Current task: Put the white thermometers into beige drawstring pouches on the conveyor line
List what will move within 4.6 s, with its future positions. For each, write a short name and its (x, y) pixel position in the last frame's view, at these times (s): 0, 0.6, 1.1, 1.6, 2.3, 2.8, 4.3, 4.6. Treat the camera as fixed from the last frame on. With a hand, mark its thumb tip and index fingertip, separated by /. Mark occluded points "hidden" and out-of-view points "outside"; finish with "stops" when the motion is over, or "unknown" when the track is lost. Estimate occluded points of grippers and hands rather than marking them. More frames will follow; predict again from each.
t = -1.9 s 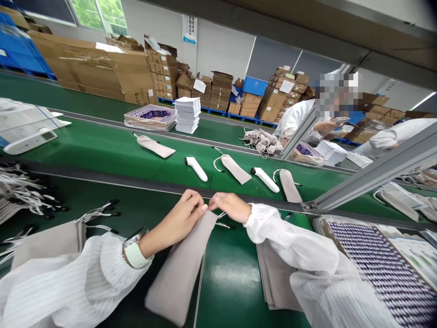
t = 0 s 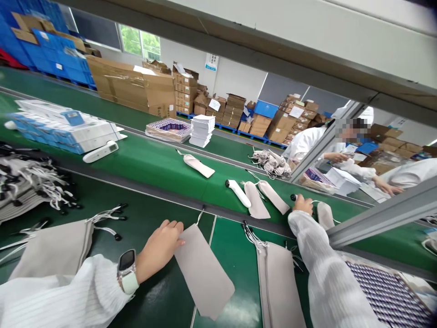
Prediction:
beige drawstring pouch: (203, 272) (209, 294) (208, 283) (189, 278) (256, 198) (268, 207) stops
white thermometer: (298, 200) (221, 201) (221, 204) hidden hidden hidden hidden hidden
white thermometer: (239, 193) (239, 193) (239, 193) (239, 193) (268, 198) (283, 200) hidden hidden
beige drawstring pouch: (53, 252) (53, 252) (53, 252) (53, 252) (42, 290) (173, 279) (180, 266) (208, 267)
thin stack of beige pouches: (60, 258) (60, 258) (60, 258) (60, 258) (47, 296) (176, 286) hidden (191, 265)
left hand: (181, 238)/(182, 238) (203, 247)/(197, 252) (211, 240)/(207, 246) (197, 227)/(192, 234) (67, 250)/(84, 230) (171, 260)/(181, 235) (196, 216)/(194, 217) (193, 223)/(177, 242)
right hand: (297, 198)/(300, 193) (229, 188)/(234, 175) (230, 190)/(234, 177) (223, 219)/(219, 214) (247, 182)/(257, 177) (282, 204)/(282, 198) (213, 205)/(207, 209) (222, 221)/(221, 211)

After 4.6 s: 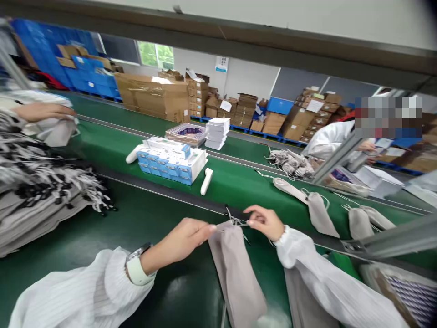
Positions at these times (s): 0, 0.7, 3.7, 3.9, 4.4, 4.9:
beige drawstring pouch: (239, 273) hidden (322, 216) stops
thin stack of beige pouches: (220, 269) (223, 260) (258, 253) (261, 265) (278, 291) (312, 281)
thick stack of beige pouches: hidden hidden (163, 220) (179, 285) (200, 273) (218, 273)
beige drawstring pouch: hidden hidden (123, 231) (123, 231) (125, 228) (173, 284)
left hand: (219, 227)/(204, 245) (214, 228)/(218, 228) (158, 274)/(184, 244) (193, 293)/(209, 262) (151, 223)/(149, 208) (199, 248)/(206, 238)

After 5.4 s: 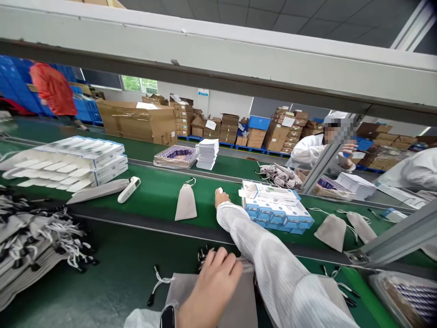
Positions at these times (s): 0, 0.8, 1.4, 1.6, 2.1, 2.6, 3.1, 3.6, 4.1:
thin stack of beige pouches: (335, 296) (335, 296) (335, 296) (335, 296) (335, 296) (335, 296) (285, 308) (316, 222) hidden
white thermometer: (219, 193) (322, 215) hidden hidden hidden hidden hidden hidden hidden
beige drawstring pouch: (239, 292) (387, 295) hidden hidden (407, 275) (383, 235) (310, 198) (321, 225) (338, 236)
left hand: (221, 277)/(235, 276) (282, 233)/(276, 240) (268, 201)/(261, 206) (269, 202)/(263, 208) (262, 212)/(251, 225) (294, 197)/(288, 203) (268, 269)/(260, 254) (267, 206)/(262, 208) unknown
right hand: (215, 200)/(215, 191) (286, 197)/(282, 194) (269, 199)/(263, 224) (272, 199)/(261, 211) (295, 186)/(283, 189) (274, 197)/(272, 188) (278, 199)/(291, 189) (277, 202)/(282, 193) (238, 227)/(234, 219)

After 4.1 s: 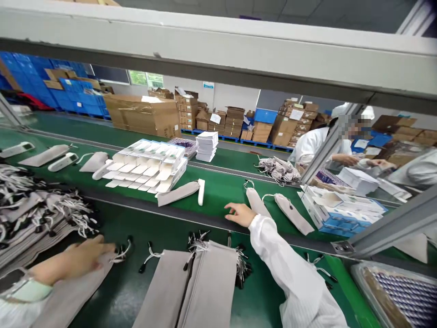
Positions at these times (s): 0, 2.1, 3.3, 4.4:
thin stack of beige pouches: hidden (83, 288) outside (134, 262)
white thermometer: (201, 191) (240, 195) (274, 191) (286, 179)
right hand: (227, 214)/(226, 207) (244, 200)/(248, 194) (277, 189)/(287, 187) (274, 182)/(305, 164)

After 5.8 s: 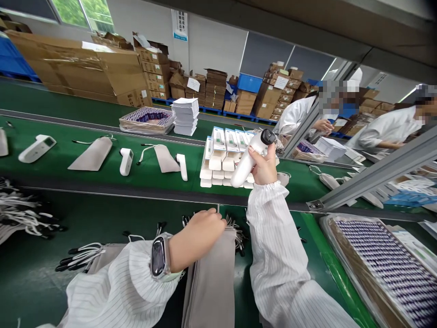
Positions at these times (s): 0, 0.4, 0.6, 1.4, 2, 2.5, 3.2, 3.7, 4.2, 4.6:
white thermometer: (250, 159) (246, 160) (246, 160) (246, 160) (247, 161) (238, 169) hidden hidden hidden hidden
beige drawstring pouch: (215, 275) (215, 275) (215, 275) (215, 275) (214, 278) (209, 241) (221, 222) (237, 173) (274, 183) (274, 183)
white thermometer: (182, 167) (182, 167) (182, 167) (182, 167) (182, 167) (182, 167) (182, 167) (235, 170) (257, 171) (256, 155)
left hand: (209, 230)/(215, 237) (207, 231)/(216, 237) (208, 233)/(218, 238) (206, 237)/(220, 237) (220, 238)/(218, 247) (226, 201)/(213, 204) (201, 188)/(174, 206) (218, 200)/(219, 195) (202, 224)/(216, 224) (203, 231)/(211, 236)
right hand: (250, 148)/(262, 134) (245, 150)/(258, 136) (244, 150)/(257, 137) (246, 149)/(258, 138) (248, 148)/(257, 138) (247, 148)/(253, 137) (243, 153)/(238, 164) (230, 164)/(239, 154) (259, 178)/(263, 170) (253, 156)/(275, 138)

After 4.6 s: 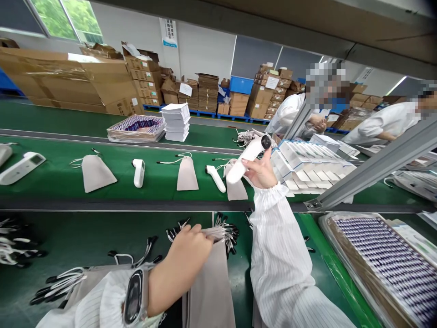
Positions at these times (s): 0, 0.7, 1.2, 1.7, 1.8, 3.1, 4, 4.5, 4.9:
beige drawstring pouch: (210, 282) (177, 255) (198, 239) (234, 177) (234, 177) hidden hidden hidden hidden
white thermometer: (216, 178) (216, 178) (216, 178) (241, 173) (246, 175) (231, 167) (230, 171) (233, 169) (254, 168)
left hand: (194, 246)/(203, 250) (191, 193)/(189, 194) (177, 195)/(187, 200) (206, 231)/(214, 236) (202, 232)/(208, 235) (196, 234)/(203, 237) (206, 227)/(209, 229) (202, 227)/(205, 237) (192, 240)/(203, 244)
right hand: (243, 161)/(265, 140) (202, 181)/(199, 201) (191, 222)/(178, 196) (239, 177)/(239, 170) (247, 181)/(247, 172) (235, 166)/(247, 141) (234, 164)/(241, 143) (237, 162)/(244, 143) (246, 170)/(252, 164)

